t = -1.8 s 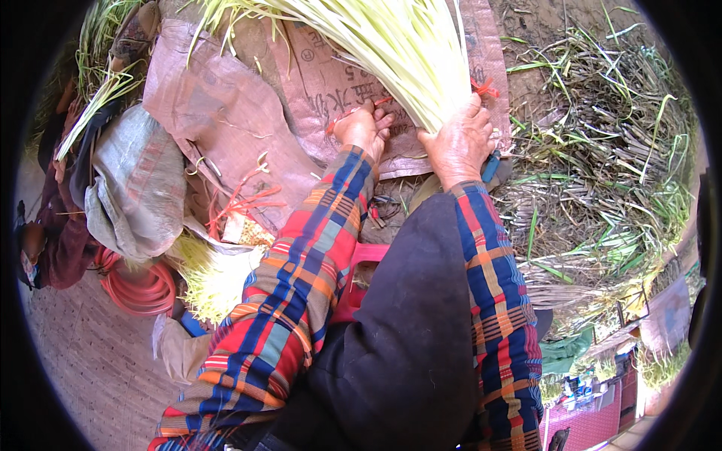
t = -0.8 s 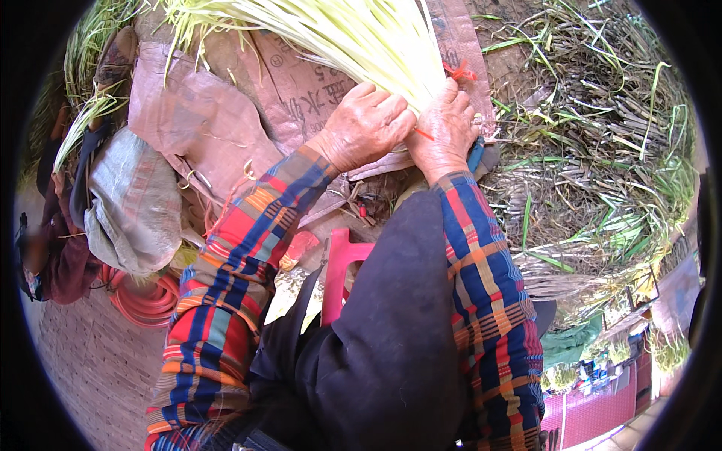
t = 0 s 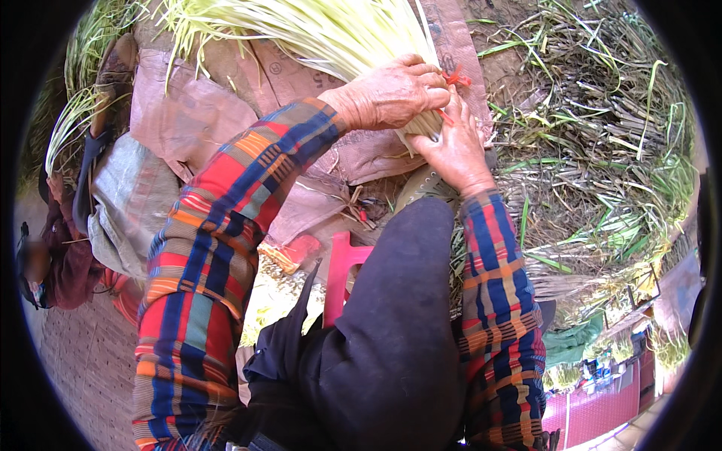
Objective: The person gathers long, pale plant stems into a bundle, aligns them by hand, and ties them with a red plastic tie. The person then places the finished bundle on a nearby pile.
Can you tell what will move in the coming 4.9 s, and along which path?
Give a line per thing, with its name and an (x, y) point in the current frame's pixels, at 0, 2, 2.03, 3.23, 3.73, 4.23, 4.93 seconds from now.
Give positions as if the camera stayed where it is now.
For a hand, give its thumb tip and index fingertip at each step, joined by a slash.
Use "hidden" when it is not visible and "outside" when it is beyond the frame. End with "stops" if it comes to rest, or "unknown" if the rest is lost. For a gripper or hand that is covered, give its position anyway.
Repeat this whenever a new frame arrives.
red plastic tie: (447, 101) (449, 92) (449, 92) (455, 99) (456, 85) (450, 90) (450, 84)
left hand: (420, 110)/(437, 99) (428, 103)/(433, 94) (427, 105)/(433, 96) (423, 103)/(428, 93) (430, 100)/(429, 90) (432, 101)/(431, 93) (437, 99)/(432, 92)
right hand: (402, 135)/(451, 84) (448, 86)/(453, 86) (448, 86)/(453, 86) (482, 87)/(476, 85) (472, 90)/(469, 73) (459, 87)/(462, 83) (444, 90)/(454, 83)

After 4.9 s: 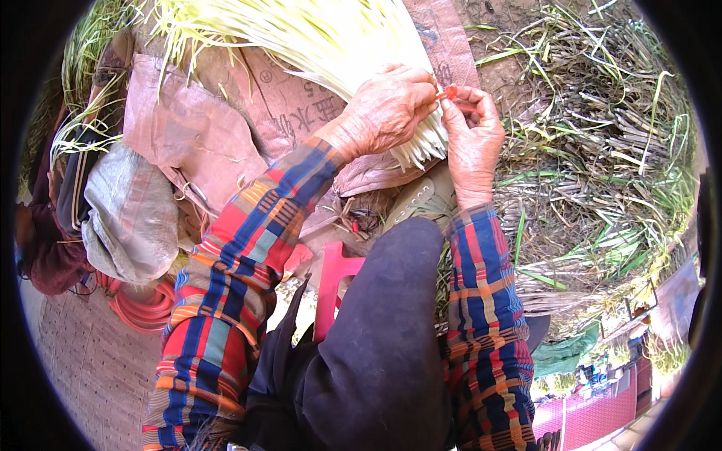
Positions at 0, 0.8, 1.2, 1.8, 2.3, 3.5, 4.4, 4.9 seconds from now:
bundle of pale plant stems: (338, 43) (343, 49) (343, 54) (343, 58) (345, 61) (353, 67) (443, 43) hidden
red plastic tie: (446, 94) (446, 99) (445, 102) (443, 110) (443, 117) (445, 112) hidden hidden
left hand: (432, 110)/(427, 102) (434, 113)/(431, 103) (436, 114)/(432, 104) (437, 117)/(431, 107) (436, 123)/(432, 111) (423, 122)/(422, 113) outside unknown
right hand: (440, 101)/(450, 93) (441, 112)/(450, 90) (439, 115)/(457, 90) (455, 100)/(454, 94) (441, 109)/(449, 111) (483, 99)/(485, 105) (472, 146)/(494, 123) unknown

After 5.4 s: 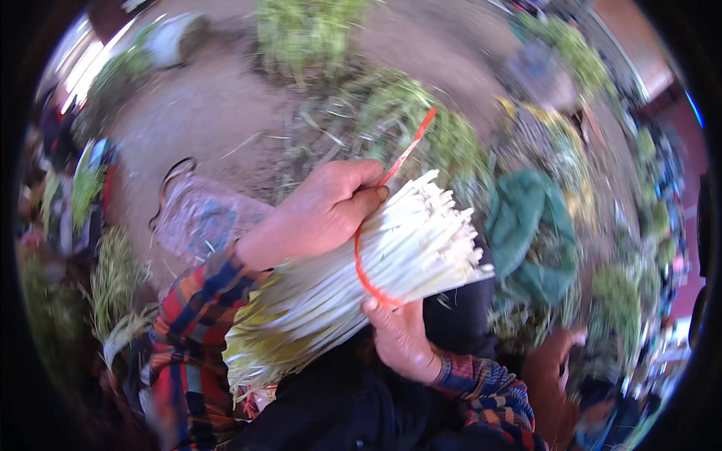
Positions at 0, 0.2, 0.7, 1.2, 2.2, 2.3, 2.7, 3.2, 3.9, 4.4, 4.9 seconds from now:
bundle of pale plant stems: (338, 276) (369, 296) (362, 275) (365, 268) (366, 284) (369, 286) (372, 285) (353, 288) (339, 294) (346, 290) (349, 292)
red plastic tie: (361, 248) (399, 279) (375, 255) (391, 254) (401, 268) (403, 270) (419, 261) (427, 262) (451, 276) (465, 273) (457, 290)
left hand: (375, 191)/(377, 200) (429, 235)/(423, 242) (400, 221)/(396, 227) (418, 221)/(413, 229) (426, 225)/(426, 230) (427, 228)/(425, 232) (427, 218)/(429, 228) (430, 227)/(430, 229) (419, 329)/(429, 271) (437, 329)/(440, 262) (429, 318)/(436, 266)
right hand: (351, 295)/(361, 256) (415, 340)/(429, 313) (434, 284)/(447, 263) (503, 272)/(495, 266) (489, 266)/(504, 245) (468, 243)/(477, 226) (450, 257)/(451, 251) (432, 241)/(442, 233) (461, 262)/(465, 264) (463, 268)/(464, 267) (469, 306)/(471, 304)

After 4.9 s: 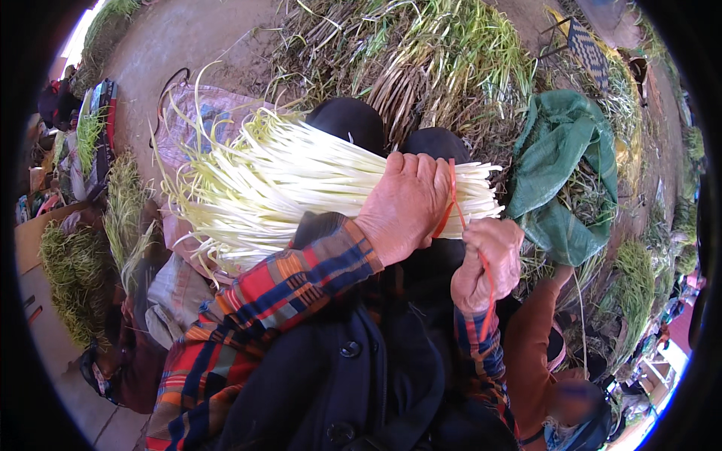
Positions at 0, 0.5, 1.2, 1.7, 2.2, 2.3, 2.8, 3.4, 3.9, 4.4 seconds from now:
bundle of pale plant stems: (322, 186) (327, 183) (330, 179) (335, 181) (376, 162) (375, 158) (370, 179) (357, 168) (352, 156) (354, 156)
red plastic tie: (453, 201) (459, 200) (456, 195) (485, 195) (479, 210) (487, 203) (494, 208) (471, 176) (462, 162) (457, 157)
left hand: (424, 231)/(438, 163) (452, 216)/(448, 162) (454, 161)/(445, 157) (445, 203)/(447, 139) (453, 209)/(463, 150) (451, 209)/(467, 141) (463, 213)/(483, 170) (447, 181)/(451, 175) (445, 177)/(447, 167) (448, 139)/(443, 142)
right hand: (469, 229)/(470, 227) (513, 212)/(491, 206) (494, 208)/(477, 207) (471, 195)/(452, 192) (445, 279)/(455, 281) (489, 267)/(475, 269) (573, 238)/(541, 243) (534, 92)/(517, 103) (503, 69)/(492, 77) (522, 76)/(511, 85)

